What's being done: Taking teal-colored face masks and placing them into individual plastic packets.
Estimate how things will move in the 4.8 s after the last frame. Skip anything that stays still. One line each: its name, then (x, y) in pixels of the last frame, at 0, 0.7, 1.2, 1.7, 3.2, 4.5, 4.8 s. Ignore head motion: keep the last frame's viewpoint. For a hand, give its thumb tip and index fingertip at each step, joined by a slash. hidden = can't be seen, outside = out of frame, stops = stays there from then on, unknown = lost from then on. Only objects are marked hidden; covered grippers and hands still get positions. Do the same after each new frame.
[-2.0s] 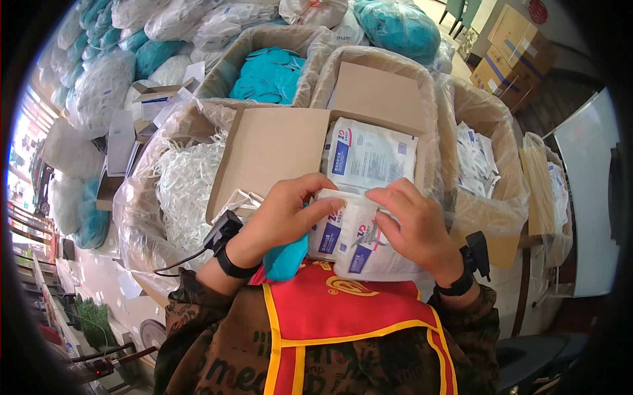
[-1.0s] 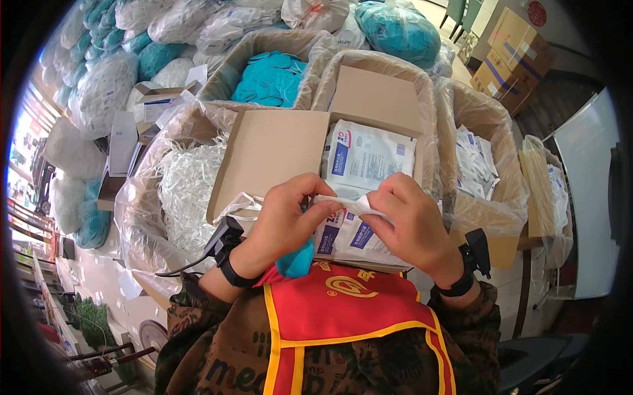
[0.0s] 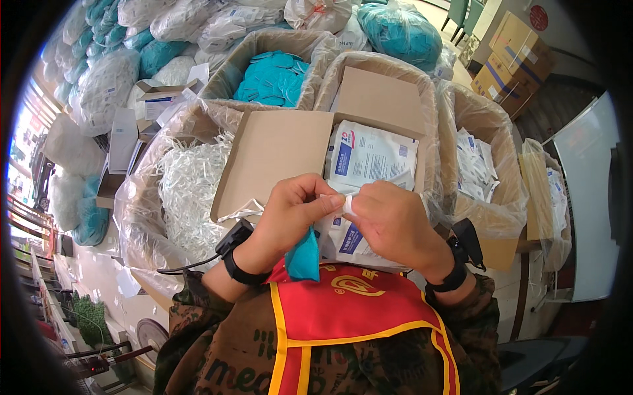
stack of teal face masks: (303, 257) (291, 253) (303, 238) (272, 232) (288, 270) (290, 253) (285, 244)
white printed mask packets: (350, 237) (357, 223) (365, 225) (371, 214) (366, 222) (371, 236) (386, 245)
teal face mask: hidden hidden hidden hidden hidden (336, 242) (350, 256)
left hand: (335, 196)/(334, 200) (344, 200)/(346, 197) (331, 169)/(328, 177) (309, 180)/(309, 158) (340, 223)/(348, 211) (325, 174)/(318, 186) (322, 171)/(314, 173)
right hand: (354, 218)/(359, 214) (364, 211)/(371, 199) (372, 255)/(370, 252) (411, 218)/(409, 214) (390, 223)/(382, 215) (371, 268)/(366, 260) (386, 282)/(380, 272)

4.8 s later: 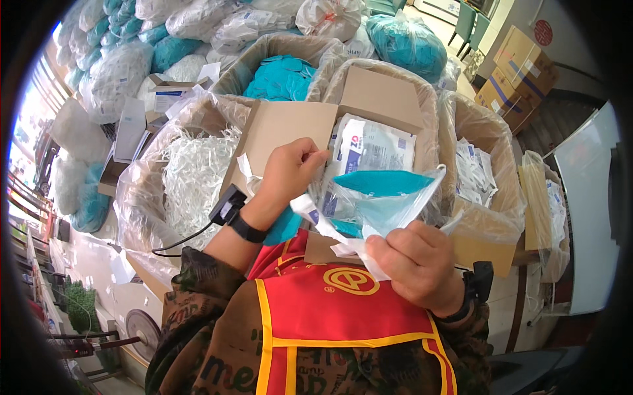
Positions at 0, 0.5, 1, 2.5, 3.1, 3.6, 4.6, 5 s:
stack of teal face masks: (283, 227) (269, 264) (196, 206) (265, 193) (317, 213) (316, 184) (329, 175) (336, 151)
white printed mask packets: (381, 212) (385, 199) (384, 187) (508, 156) (503, 141) hidden hidden hidden
teal face mask: (346, 228) (345, 221) (214, 119) (313, 112) (391, 152) (346, 158) hidden hidden
left hand: (323, 158)/(315, 160) (329, 233)/(341, 217) (179, 130)/(182, 123) (281, 127)/(276, 134) (351, 155)/(352, 150) (317, 98)/(317, 113) (305, 94)/(317, 122) (300, 96)/(308, 128)
right hand: (382, 259)/(376, 244) (379, 239)/(372, 223) (378, 237)/(374, 223) (522, 147)/(523, 146) (423, 144)/(426, 110) (371, 170)/(368, 158) (345, 195)/(344, 161) (363, 175)/(363, 132)

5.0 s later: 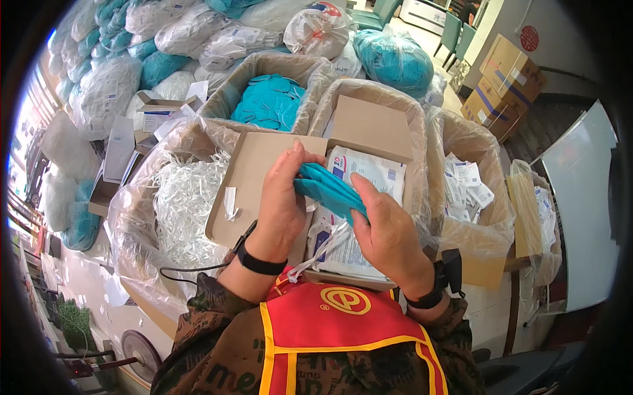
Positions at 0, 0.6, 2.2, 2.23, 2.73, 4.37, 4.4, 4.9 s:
stack of teal face masks: (331, 193) (164, 229) (312, 215) (311, 216) (296, 226) (286, 256) (289, 264) (276, 252)
white printed mask packet: (368, 176) (358, 179) (361, 180) (361, 180) (355, 183) (371, 230) (367, 234) (387, 240)
teal face mask: hidden hidden hidden hidden hidden (329, 216) (329, 216) (328, 198)
left hand: (295, 134)/(303, 168) (92, 163)/(114, 189) (348, 168)/(343, 158) (347, 170)/(343, 158) (331, 178)/(332, 162) (328, 210)/(336, 191) (334, 226)/(346, 206) (291, 190)/(290, 184)
right hand: (357, 215)/(358, 176) (370, 183)/(372, 162) (382, 174)/(384, 159) (382, 174)/(384, 162) (373, 181)/(373, 177) (385, 215)/(389, 212) (382, 216)/(385, 212) (402, 213)/(404, 210)

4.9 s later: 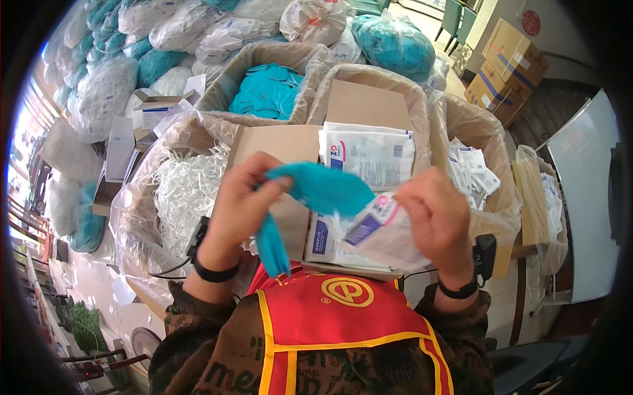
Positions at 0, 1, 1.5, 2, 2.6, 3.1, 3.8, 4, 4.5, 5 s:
stack of teal face masks: (272, 247) (310, 238) (286, 210) (289, 260) (259, 238) (246, 194) (275, 215) (274, 214) (298, 223) (311, 220)
white printed mask packet: (386, 233) (387, 241) (382, 292) (382, 259) (389, 235) (385, 204) (376, 208) (376, 207) (389, 245) (377, 264)
white printed mask packet: (368, 159) (351, 208) (353, 215) (346, 238) (349, 213) (348, 179) (343, 189) (344, 189) (346, 210) (355, 225)
teal face mask: hidden hidden (353, 224) (341, 210) (294, 178) hidden hidden hidden hidden hidden
white printed mask packet: hidden (366, 154) (366, 154) (366, 154) (366, 154) (366, 154) (339, 157) (340, 155) (352, 173) (360, 197)
left hand: (285, 182)/(284, 176) (348, 182)/(343, 185) (307, 145)/(300, 159) (333, 221)/(347, 203) (256, 173)/(255, 145) (216, 136)/(224, 163) (277, 146)/(264, 176) (287, 149)/(269, 173) (340, 174)/(341, 163) (338, 151)/(332, 159)
right hand: (402, 203)/(403, 200) (364, 184)/(371, 185) (382, 270)/(385, 268) (367, 212)/(372, 210) (358, 185)/(363, 176) (360, 153)/(364, 147) (355, 162)/(359, 147) (357, 162)/(361, 151) (370, 180)/(368, 172) (369, 229)/(365, 224)

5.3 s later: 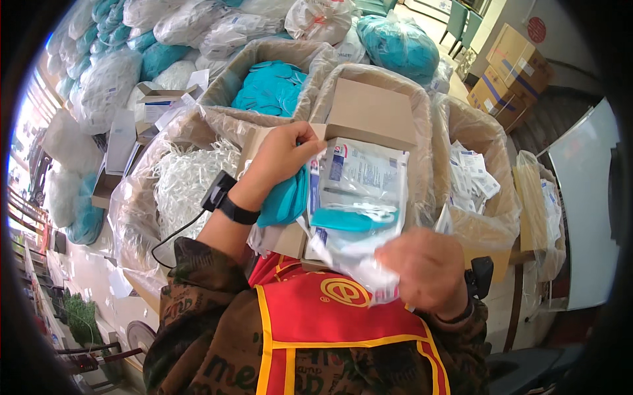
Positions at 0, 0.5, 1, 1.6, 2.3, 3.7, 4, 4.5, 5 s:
stack of teal face masks: (285, 200) (285, 239) (258, 201) (285, 198) (249, 187) (348, 223) (351, 267) (383, 147) (354, 124)
white printed mask packet: (382, 286) (404, 271) (498, 168) (497, 168) hidden hidden hidden hidden hidden
white printed mask packet: (360, 237) (367, 256) (494, 178) hidden hidden hidden hidden hidden hidden
white printed mask packet: (354, 223) (377, 224) (388, 192) (397, 179) (478, 173) (467, 179) (467, 179) hidden hidden
teal face mask: (352, 218) (358, 202) (294, 119) (318, 113) (314, 122) hidden hidden hidden hidden
left hand: (320, 147)/(313, 146) (331, 195)/(335, 182) (245, 121)/(250, 118) (274, 117)/(278, 115) (286, 124)/(286, 111) (331, 193)/(319, 158) (343, 279)/(335, 223) (366, 226)/(374, 128) (366, 179)/(367, 153)
right hand: (388, 268)/(382, 257) (400, 235)/(398, 229) (524, 153)/(522, 152) (411, 206)/(412, 184) (493, 192)/(499, 185) (381, 241)/(395, 167) (371, 298)/(373, 243) (428, 192)/(431, 110) (399, 178)/(419, 117)

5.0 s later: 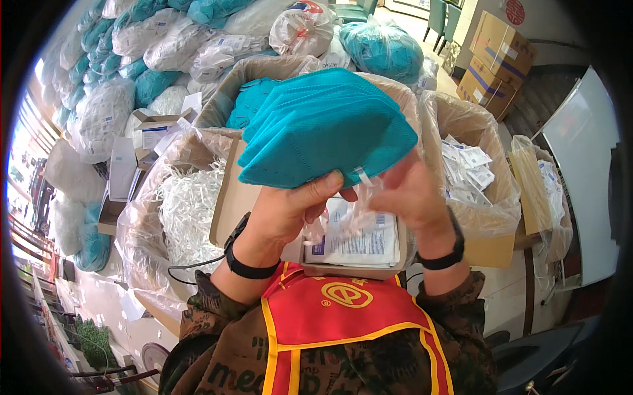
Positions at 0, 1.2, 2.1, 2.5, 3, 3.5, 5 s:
stack of teal face masks: (326, 130) (330, 272) (334, 269) (325, 259) (286, 240) (240, 209) (317, 285)
left hand: (342, 179)/(343, 156) (303, 260)/(331, 236) (299, 263)/(307, 253) (290, 253)/(298, 244) (260, 244)/(269, 220) (221, 214)/(226, 197) (288, 260)/(315, 262)
right hand: (372, 173)/(386, 114) (373, 217)/(364, 206) (362, 234)/(358, 223) (374, 238)/(378, 231) (398, 268)/(411, 258) (447, 289)/(458, 281) (323, 237)/(305, 227)

